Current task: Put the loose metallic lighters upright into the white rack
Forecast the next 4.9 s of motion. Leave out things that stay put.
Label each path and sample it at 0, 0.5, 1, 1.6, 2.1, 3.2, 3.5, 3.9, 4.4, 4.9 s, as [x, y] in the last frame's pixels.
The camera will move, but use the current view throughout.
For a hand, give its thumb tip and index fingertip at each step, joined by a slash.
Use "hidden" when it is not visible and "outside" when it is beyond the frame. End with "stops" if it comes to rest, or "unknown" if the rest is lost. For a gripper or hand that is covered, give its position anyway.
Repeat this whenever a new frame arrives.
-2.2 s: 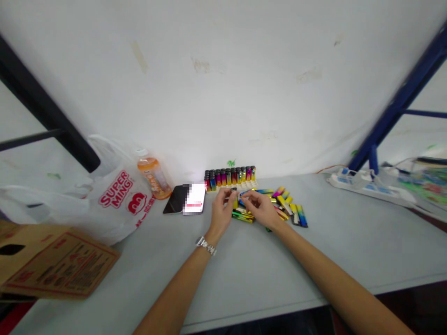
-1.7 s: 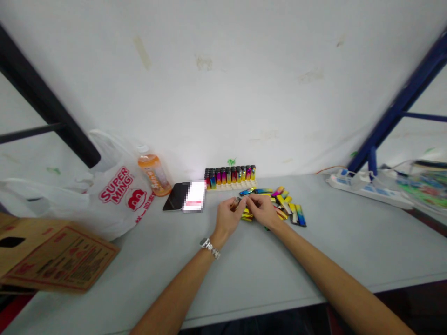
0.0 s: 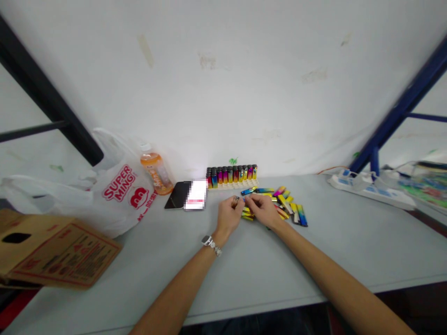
gold metallic lighter: [239, 200] [240, 207] [253, 181] [246, 173] stops
blue and gold metallic lighter: hidden hidden hidden hidden [247, 191] [244, 188] [240, 188] [235, 199] stops
left hand: [244, 198]/[237, 211] [231, 194]/[239, 212] [233, 192]/[236, 196] [238, 194]/[240, 201] [239, 196]/[240, 202] [235, 195]/[236, 201] [234, 192]/[232, 191] [244, 196]/[244, 208] [242, 198]/[238, 211] [241, 197]/[238, 209]
right hand: [245, 198]/[246, 207] [239, 210]/[235, 205] [249, 183]/[254, 183] [244, 170]/[249, 170] [246, 173]/[248, 170] [244, 192]/[242, 187] [236, 191]/[235, 193] [242, 203]/[237, 187] [246, 202]/[240, 197] [246, 204]/[240, 201]

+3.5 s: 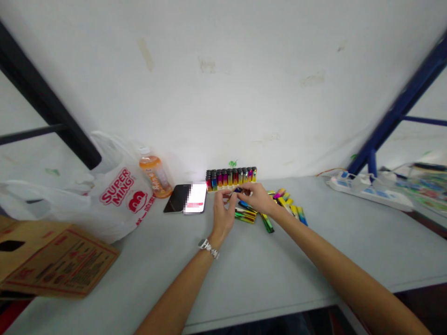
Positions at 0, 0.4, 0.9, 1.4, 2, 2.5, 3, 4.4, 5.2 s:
blue and gold metallic lighter: [241, 191] [236, 203] [235, 206] [234, 205] [236, 206] [236, 205] [241, 203] [251, 173] [254, 175]
left hand: [235, 195]/[233, 194] [245, 199]/[245, 211] [243, 202]/[239, 214] [242, 200]/[239, 212] [242, 203]/[240, 213] [245, 201]/[242, 213] [232, 195]/[240, 208] [244, 202]/[241, 208] [246, 195]/[244, 201]
right hand: [237, 195]/[236, 196] [243, 206]/[238, 191] [247, 205]/[241, 200] [247, 207]/[241, 204] [246, 208]/[241, 206] [244, 208]/[240, 206] [244, 203]/[244, 199] [250, 173]/[251, 171] [270, 191]/[266, 189]

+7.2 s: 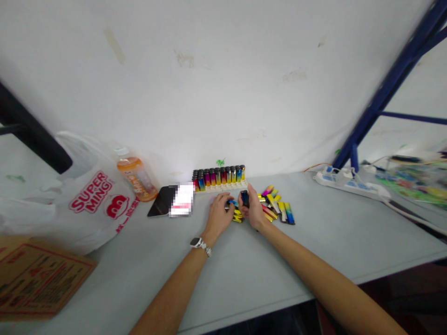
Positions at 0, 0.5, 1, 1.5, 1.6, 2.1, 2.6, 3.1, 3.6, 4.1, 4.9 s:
blue and gold metallic lighter: [245, 198] [244, 197] [244, 196] [248, 193] [247, 196] [248, 196] [243, 187] [246, 173] stops

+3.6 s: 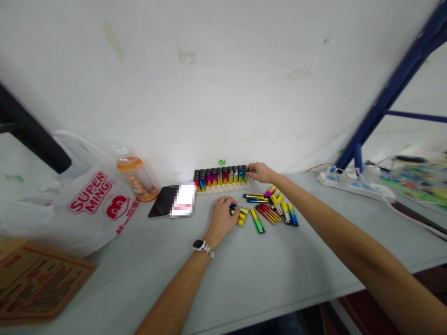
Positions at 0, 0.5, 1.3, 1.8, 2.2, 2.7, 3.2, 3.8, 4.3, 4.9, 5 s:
blue and gold metallic lighter: [256, 200] [256, 200] [256, 200] [256, 200] [255, 200] [250, 187] [246, 195] [252, 198] stops
right hand: [248, 174]/[246, 173] [248, 169]/[248, 167] [247, 171]/[247, 173] [249, 178]/[247, 167] [256, 201]/[255, 196] [241, 190]/[244, 189] [244, 183]/[239, 187] [251, 187]/[248, 200] [256, 180]/[245, 201] [248, 189]/[247, 203] [248, 190]/[247, 202]

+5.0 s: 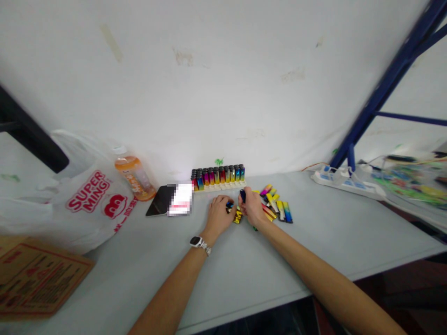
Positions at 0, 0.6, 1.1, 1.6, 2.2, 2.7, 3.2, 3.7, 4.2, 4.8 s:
blue and gold metallic lighter: [243, 195] [243, 192] [246, 172] [244, 171] stops
gold metallic lighter: [247, 192] [247, 192] [247, 192] [247, 192] [247, 192] [247, 192] [242, 185] [231, 190] [247, 192] [245, 193]
right hand: [243, 188]/[242, 200] [239, 185]/[238, 189] [245, 175]/[243, 170] [243, 175]/[240, 172] [244, 172]/[243, 172] [246, 191]/[243, 183] [241, 188]/[245, 190] [232, 180]/[228, 187] [247, 179]/[246, 198] [244, 182]/[243, 197]

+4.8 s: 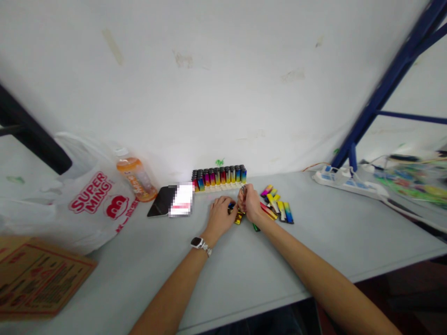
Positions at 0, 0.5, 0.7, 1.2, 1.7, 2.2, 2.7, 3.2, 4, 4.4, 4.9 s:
gold metallic lighter: [245, 194] [247, 193] [247, 193] [245, 191] [240, 187] [237, 175] stops
green and gold metallic lighter: [256, 226] [256, 226] [256, 226] [256, 226] [256, 226] [256, 226] [256, 226] [256, 226] [256, 226] [246, 208] [242, 196]
left hand: [236, 206]/[237, 206] [236, 205]/[236, 205] [236, 206]/[236, 206] [237, 207]/[236, 206] [237, 208]/[236, 206] [237, 208]/[235, 206] [237, 208]/[235, 207] [237, 208]/[236, 207] [230, 207]/[236, 206] [225, 207]/[232, 204] [224, 205]/[231, 204]

